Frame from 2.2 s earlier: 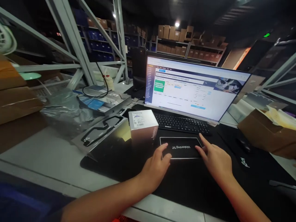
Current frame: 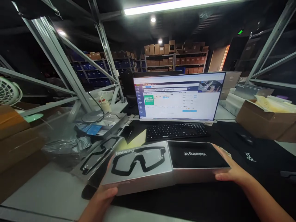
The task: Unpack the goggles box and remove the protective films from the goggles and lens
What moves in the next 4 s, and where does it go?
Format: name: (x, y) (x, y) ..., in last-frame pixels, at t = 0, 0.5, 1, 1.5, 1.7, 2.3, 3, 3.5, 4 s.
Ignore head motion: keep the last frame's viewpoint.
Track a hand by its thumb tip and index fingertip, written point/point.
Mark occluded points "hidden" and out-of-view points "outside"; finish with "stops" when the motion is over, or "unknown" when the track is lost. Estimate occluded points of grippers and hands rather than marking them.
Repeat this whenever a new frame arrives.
silver goggles box sleeve: (139, 166) (157, 176) (155, 162) (154, 152) (145, 149) (139, 144) stops
box tray with black case inside: (198, 160) (199, 168) hidden hidden hidden hidden hidden hidden hidden
silver goggles box sleeve: (99, 157) (99, 157) (99, 157) (91, 171) (87, 177) (153, 186) (174, 183) (184, 180) (182, 176)
left hand: (117, 183)/(122, 159) (136, 205)/(131, 160) (145, 187)/(118, 161) unknown
right hand: (216, 173)/(210, 144) (207, 189)/(198, 152) unknown

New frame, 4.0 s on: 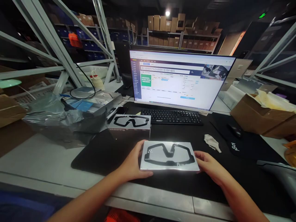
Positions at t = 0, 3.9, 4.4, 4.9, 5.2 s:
silver goggles box sleeve: (169, 157) (98, 135) (107, 133) (105, 137) (105, 137)
white inner box tray: hidden (178, 168) (174, 164) (175, 164) (175, 156)
small clear plastic bag: hidden (188, 171) (185, 169) (181, 166) (232, 136)
left hand: (152, 172)/(148, 142) (107, 139)/(72, 124) (115, 149)/(91, 128) (154, 173)/(153, 178) (153, 166)/(151, 173)
right hand: (190, 157)/(187, 158) (205, 194)/(203, 156) unknown

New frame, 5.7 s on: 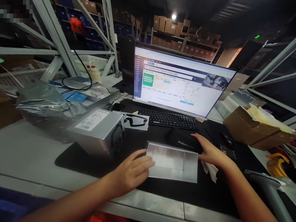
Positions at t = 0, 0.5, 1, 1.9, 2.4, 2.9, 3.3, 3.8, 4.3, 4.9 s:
white inner box tray: (172, 163) (171, 149) (171, 132) stops
black zippered goggles case: (185, 142) (195, 137) (197, 138) (181, 165) (189, 157) (172, 146) (171, 152) (168, 164) (174, 172) (173, 164)
grey drawstring pouch: hidden hidden hidden hidden hidden (167, 136) (168, 146) (166, 157) (172, 161) (175, 154)
left hand: (146, 170)/(147, 177) (151, 161)/(148, 164) (178, 164)/(170, 134) (173, 177)/(175, 144) (184, 158)/(176, 136) (160, 123)/(170, 129) (168, 167)/(163, 165) (163, 175)/(162, 169) (173, 191)/(169, 172) (173, 170)/(168, 141)
right hand: (195, 152)/(193, 134) (197, 144)/(198, 127) (191, 149)/(210, 133) (192, 150)/(192, 154) (183, 185)/(184, 195) unknown

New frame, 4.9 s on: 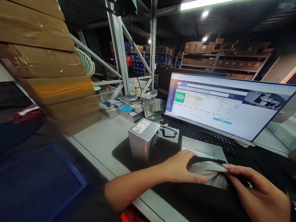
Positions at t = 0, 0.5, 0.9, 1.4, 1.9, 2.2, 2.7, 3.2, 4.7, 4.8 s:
black zippered goggles case: (208, 182) (214, 189) (206, 187) (230, 175) (230, 175) (230, 175) (230, 175) hidden hidden hidden
grey drawstring pouch: (210, 173) (204, 170) (200, 168) (194, 166) (195, 163) (188, 159) (194, 161) (195, 168) (200, 159) (191, 150)
white translucent protective sleeve: hidden hidden hidden (209, 170) (206, 168) (202, 163) (208, 168) (216, 175) (258, 167) (258, 156)
left hand: (208, 188)/(201, 157) (200, 205)/(198, 156) (202, 191)/(192, 143) (190, 170)/(188, 157) (183, 163)/(186, 157) (182, 159)/(183, 152) (181, 159)/(184, 153) (187, 163)/(189, 158) (178, 145)/(177, 145) (176, 143)/(175, 142)

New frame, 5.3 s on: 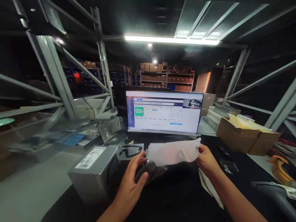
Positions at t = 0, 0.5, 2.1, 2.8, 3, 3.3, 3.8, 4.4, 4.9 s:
white translucent protective sleeve: (174, 152) (164, 165) (159, 160) (193, 157) (199, 156) (199, 153) stops
pink-framed mirrored goggles: (174, 153) (162, 165) (155, 163) (157, 168) (158, 170) (159, 174) (162, 176) (161, 178) (165, 175)
left hand: (146, 172)/(143, 152) (137, 161)/(146, 166) (143, 165)/(146, 160) (137, 167)/(139, 165) (137, 169)/(139, 165) (138, 170)/(140, 168) (141, 173)/(145, 168) (143, 182)/(150, 176) (150, 185)/(159, 177)
right hand: (186, 151)/(184, 146) (174, 164)/(174, 160) (187, 151)/(183, 151) unknown

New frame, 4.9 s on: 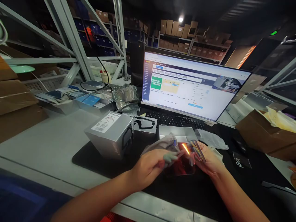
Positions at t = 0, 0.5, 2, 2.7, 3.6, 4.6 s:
pink-framed mirrored goggles: (183, 158) (181, 144) (191, 141) (204, 139) (202, 144) (203, 143)
off-white cleaning cloth: (217, 154) (217, 154) (221, 170) (212, 167) (216, 159) (215, 155)
left hand: (165, 164)/(176, 159) (162, 153)/(161, 157) (182, 138)/(186, 129) (187, 142)/(185, 143) (191, 152)/(199, 142) (194, 152)/(198, 142)
right hand: (193, 153)/(187, 150) (202, 147)/(195, 149) (208, 147)/(208, 145) (225, 164)/(208, 160) (225, 147)/(225, 154) (219, 148)/(224, 162)

